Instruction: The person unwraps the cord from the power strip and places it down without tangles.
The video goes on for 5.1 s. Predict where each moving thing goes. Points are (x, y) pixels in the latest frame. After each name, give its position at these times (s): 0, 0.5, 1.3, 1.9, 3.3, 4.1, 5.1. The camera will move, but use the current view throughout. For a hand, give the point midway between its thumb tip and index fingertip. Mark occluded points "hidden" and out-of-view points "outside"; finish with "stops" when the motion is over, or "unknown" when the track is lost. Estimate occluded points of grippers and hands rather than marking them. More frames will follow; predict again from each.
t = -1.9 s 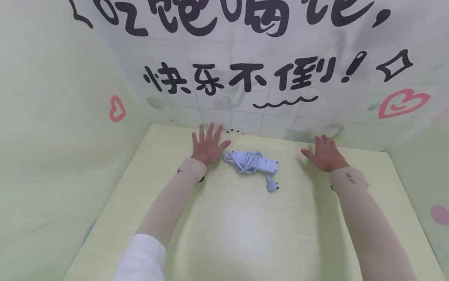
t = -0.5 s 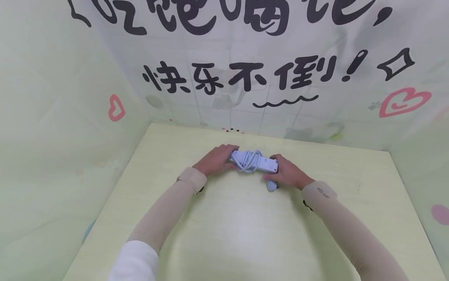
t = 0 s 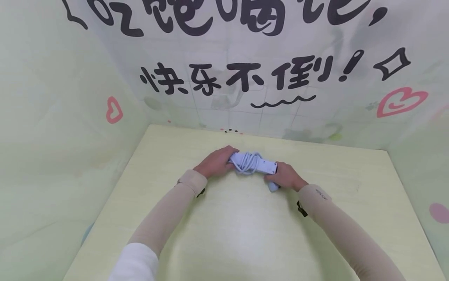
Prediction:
white power strip with cord: (251, 163) (252, 162) (257, 158) (256, 148) (266, 147) (266, 149) (271, 153)
left hand: (231, 158) (230, 157) (234, 153) (234, 147) (242, 148) stops
right hand: (260, 175) (265, 171) (274, 146) (257, 170) (294, 166) (286, 146) (273, 151)

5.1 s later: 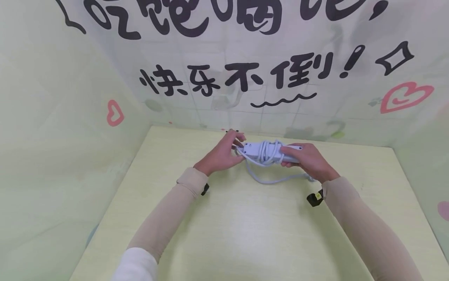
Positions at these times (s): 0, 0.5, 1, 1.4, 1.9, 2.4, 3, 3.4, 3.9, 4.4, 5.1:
white power strip with cord: (272, 152) (276, 153) (282, 144) (283, 144) (279, 177) (287, 175) (302, 148) (301, 142) (294, 148) (292, 152) (281, 153)
left hand: (240, 149) (242, 154) (244, 157) (242, 162) (228, 139) (217, 136) (216, 168) (224, 179) (235, 184) (246, 151) (256, 150)
right hand: (273, 151) (276, 151) (283, 142) (285, 143) (282, 171) (288, 170) (303, 148) (303, 142) (296, 147) (294, 151) (284, 152)

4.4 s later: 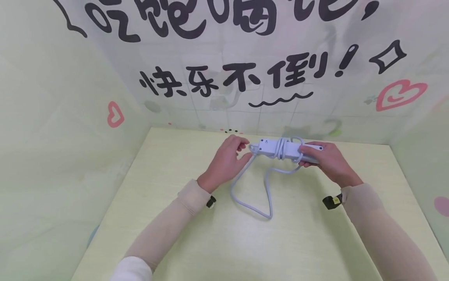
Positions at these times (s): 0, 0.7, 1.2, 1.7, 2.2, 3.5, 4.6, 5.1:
white power strip with cord: (290, 150) (279, 151) (273, 153) (270, 153) (267, 152) (268, 150) (257, 139) (254, 136)
left hand: (245, 149) (254, 149) (249, 151) (246, 150) (243, 150) (242, 148) (235, 142) (231, 139)
right hand: (292, 149) (282, 151) (284, 148) (284, 140) (284, 147) (281, 152) (286, 160) (296, 172)

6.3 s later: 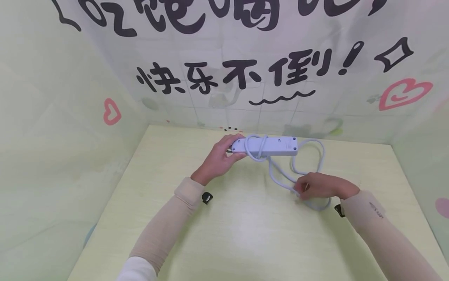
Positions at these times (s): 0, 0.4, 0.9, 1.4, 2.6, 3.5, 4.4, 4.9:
white power strip with cord: (264, 146) (266, 147) (266, 151) (265, 152) (263, 146) (252, 143) (222, 135) (221, 144)
left hand: (240, 146) (241, 147) (241, 150) (241, 151) (237, 147) (229, 146) (201, 141) (203, 150)
right hand: (291, 194) (269, 166) (265, 159) (287, 146) (281, 182) (299, 153) (298, 200) (295, 204)

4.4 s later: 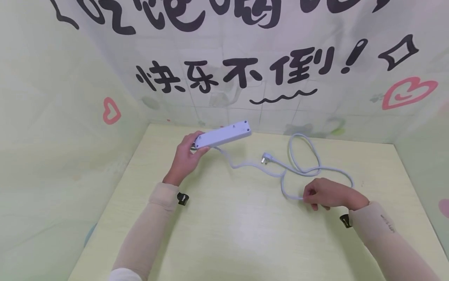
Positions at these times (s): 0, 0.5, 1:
white power strip with cord: (222, 135) (221, 144) (223, 148)
left hand: (201, 140) (203, 149) (207, 154)

